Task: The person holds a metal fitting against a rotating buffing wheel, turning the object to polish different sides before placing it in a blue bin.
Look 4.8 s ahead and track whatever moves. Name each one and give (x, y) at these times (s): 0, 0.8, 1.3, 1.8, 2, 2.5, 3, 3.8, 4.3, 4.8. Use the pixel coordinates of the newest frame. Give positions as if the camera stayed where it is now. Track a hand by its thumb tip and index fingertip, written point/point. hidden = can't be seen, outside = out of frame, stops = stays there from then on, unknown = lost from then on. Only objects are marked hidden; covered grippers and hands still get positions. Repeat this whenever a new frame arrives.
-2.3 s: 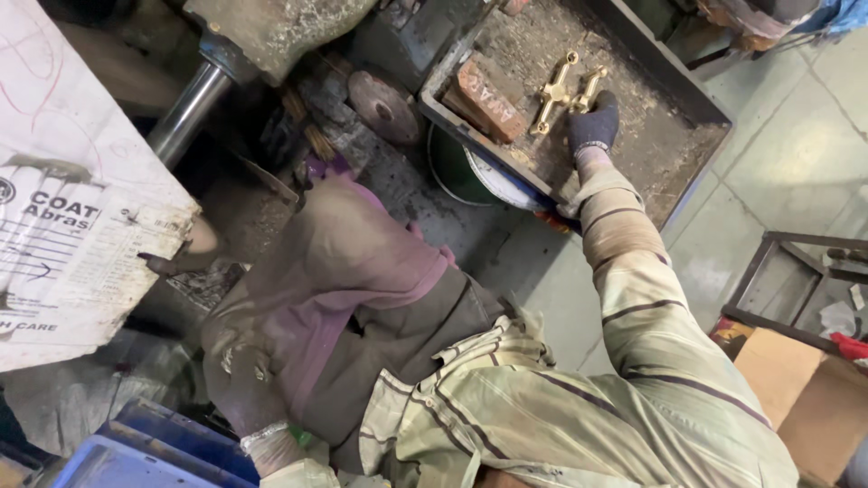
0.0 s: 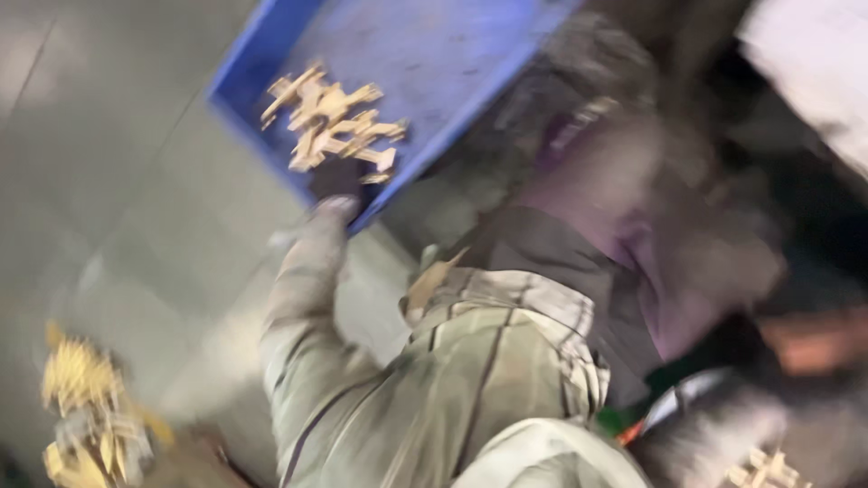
brass cross-shaped fitting: hidden hidden hidden (512, 217) (699, 294) (751, 327) (735, 303) (757, 299) (730, 210) (717, 191)
orange polishing compound bar: (816, 343) (719, 221) outside outside outside stops
left hand: (360, 170)/(359, 170) (397, 236)/(376, 219) (368, 230)/(354, 214) (497, 233)/(498, 203) (686, 298)/(697, 289) (730, 329)/(738, 320) (698, 295)/(706, 251) (730, 299)/(752, 254) (706, 200)/(703, 211) (692, 190)/(700, 194)
right hand: (840, 315)/(858, 301) (759, 215)/(745, 210) outside unknown

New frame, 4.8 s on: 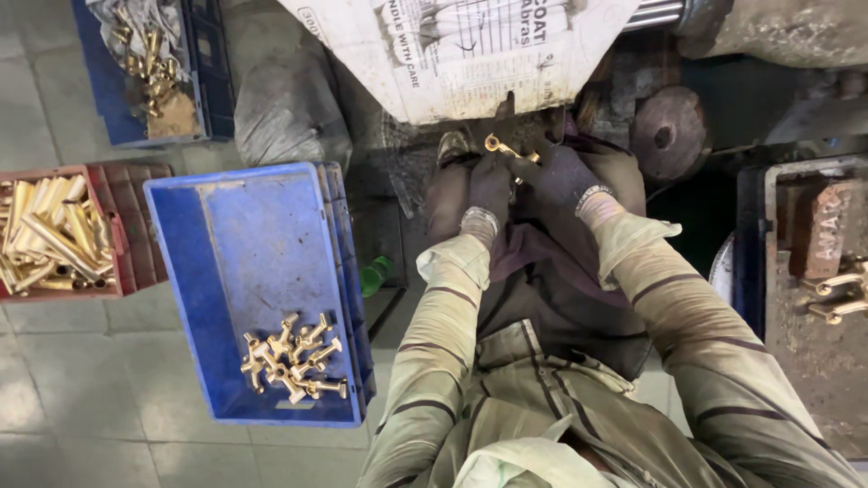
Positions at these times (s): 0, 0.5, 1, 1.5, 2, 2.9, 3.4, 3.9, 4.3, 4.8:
brass cross-shaped fitting: (513, 153) (513, 152) (499, 149) (501, 152) (511, 152) (501, 156) (505, 159) (491, 149) (504, 158) (502, 158)
left hand: (505, 162)/(515, 158) (505, 160)/(516, 156) (489, 162)/(496, 151) (493, 165)/(504, 152) (496, 159)/(503, 154) (501, 161)/(503, 162) (504, 160)/(502, 157) (491, 161)/(490, 161) (502, 159)/(500, 163) (501, 157)/(500, 155)
right hand: (510, 164)/(524, 152) (513, 166)/(528, 147) (499, 160)/(515, 145) (502, 162)/(519, 148) (518, 176)/(519, 153) (509, 172)/(508, 161) (507, 171)/(506, 161) (500, 161)/(491, 160) (512, 160)/(498, 178) (504, 168)/(499, 171)

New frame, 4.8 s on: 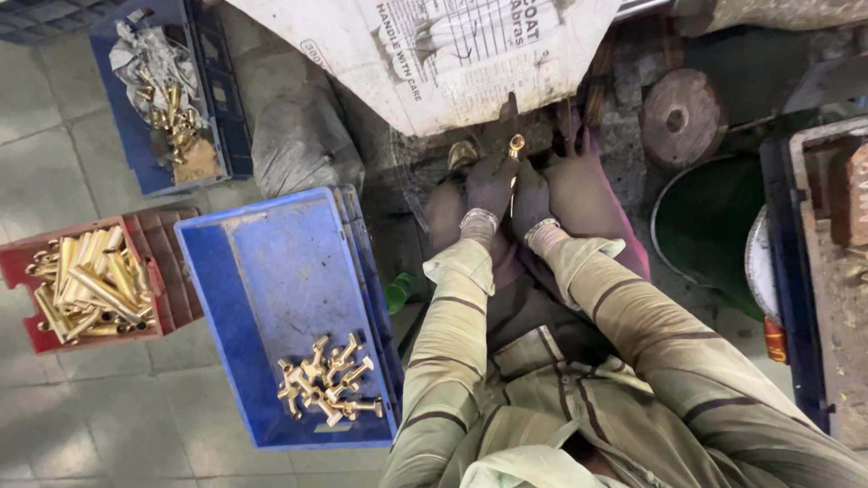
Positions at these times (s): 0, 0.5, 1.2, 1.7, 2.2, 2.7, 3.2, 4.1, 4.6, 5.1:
brass cross-shaped fitting: (514, 160) (500, 172) (513, 186) (500, 154) (508, 154) (504, 152) (495, 148) (503, 149) (509, 161) (492, 165)
left hand: (513, 159)/(511, 157) (501, 173)/(495, 176) (508, 215)/(508, 198) (493, 169)/(504, 158) (501, 167)/(512, 158) (498, 167)/(511, 157) (490, 159)/(499, 151) (491, 159)/(498, 148) (507, 159)/(499, 158) (488, 162)/(496, 161)
right hand: (516, 170)/(512, 173) (506, 177)/(500, 164) (527, 206)/(528, 194) (504, 181)/(510, 150) (510, 178)/(522, 149) (504, 172)/(516, 147) (494, 165)/(502, 137) (505, 169)/(520, 150) (516, 166)/(500, 156) (499, 161)/(491, 166)

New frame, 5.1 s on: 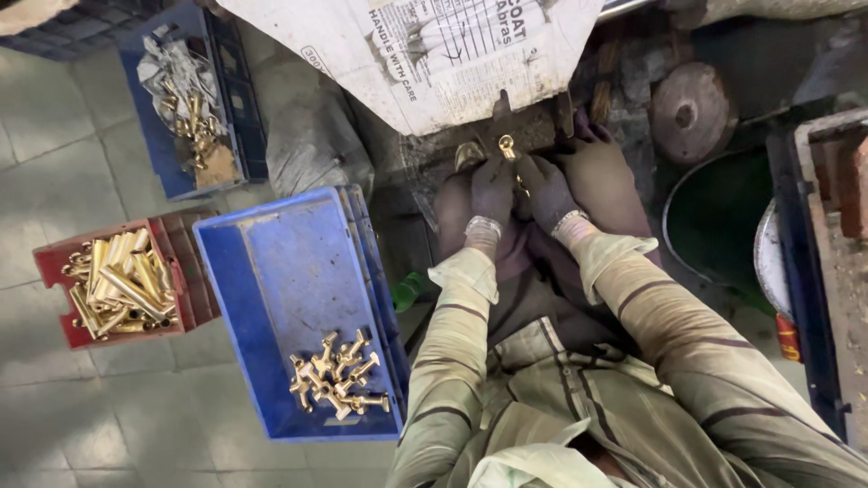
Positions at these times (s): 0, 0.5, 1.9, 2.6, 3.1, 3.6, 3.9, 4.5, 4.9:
brass cross-shaped fitting: (513, 163) (524, 151) (518, 156) (520, 155) (529, 191) (544, 241) (546, 234) (538, 235) (528, 212)
left hand: (508, 160)/(517, 159) (517, 150)/(521, 149) (513, 148)/(512, 151) (520, 151)/(514, 146) (536, 193)/(520, 193) (556, 252)/(527, 237) (522, 241)/(507, 224) (433, 233)/(428, 226) (449, 216)/(431, 198)
right hand: (520, 158)/(512, 164) (533, 150)/(519, 158) (525, 152)/(506, 163) (528, 151)/(506, 164) (538, 193)/(525, 174) (540, 282)/(546, 215) (533, 263)/(533, 220) (522, 264)/(527, 222) (520, 241)/(521, 201)

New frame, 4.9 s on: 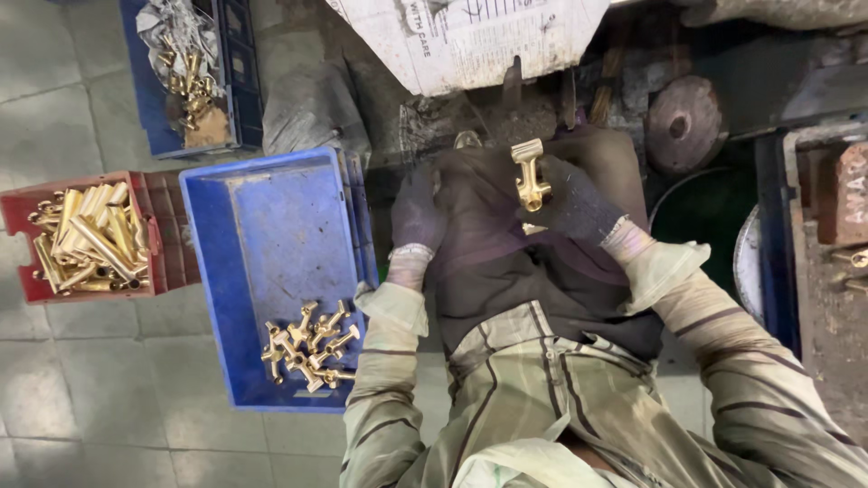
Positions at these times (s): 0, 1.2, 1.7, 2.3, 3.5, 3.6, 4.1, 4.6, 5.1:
brass cross-shaped fitting: (530, 187) (522, 151) (526, 145) (526, 140) (527, 142) (524, 139) (530, 142) (527, 156) (516, 128)
left hand: (450, 189)/(434, 169) (508, 140)/(513, 130) (516, 123)/(507, 106) (512, 124)/(519, 125) (519, 147)/(520, 134) (521, 148)/(519, 132) (492, 140)/(500, 125) (493, 138)/(494, 123) (513, 125)/(498, 112)
right hand: (520, 215)/(524, 175) (516, 167)/(507, 150) (515, 163)/(513, 138) (518, 159)/(509, 146) (517, 159)/(517, 147) (514, 151)/(518, 141) (528, 163)/(523, 131) (519, 184)/(514, 149) (499, 149)/(496, 122)

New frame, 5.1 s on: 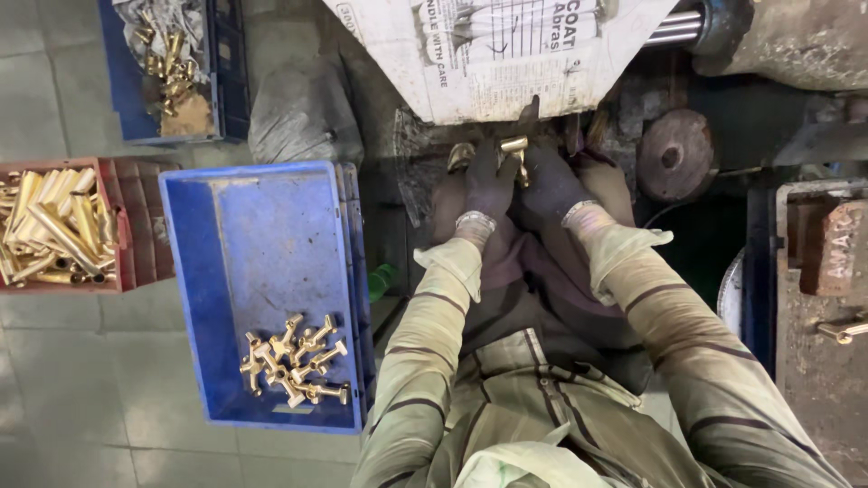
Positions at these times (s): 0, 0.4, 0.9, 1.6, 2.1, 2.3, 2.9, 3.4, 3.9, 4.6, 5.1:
brass cross-shaped fitting: (519, 163) (516, 179) (522, 165) (519, 184) (523, 170) (519, 176) (519, 188) (519, 187) (521, 168) (569, 265) (589, 287)
left hand: (516, 157)/(501, 142) (510, 153)/(506, 148) (509, 158)/(513, 147) (511, 155)/(508, 145) (508, 156)/(512, 142) (515, 154)/(505, 134) (508, 167)/(509, 156) (508, 163)/(508, 158) (504, 165)/(512, 151) (552, 279)/(560, 239) (573, 301)/(585, 272)
right hand: (502, 185)/(501, 158) (506, 198)/(500, 171) (510, 183)/(507, 173) (504, 199)/(502, 180) (505, 185)/(502, 169) (502, 192)/(507, 165) (507, 202)/(508, 189) (507, 205)/(507, 181) (510, 189)/(509, 172) (550, 247)/(580, 230) (573, 260)/(601, 250)

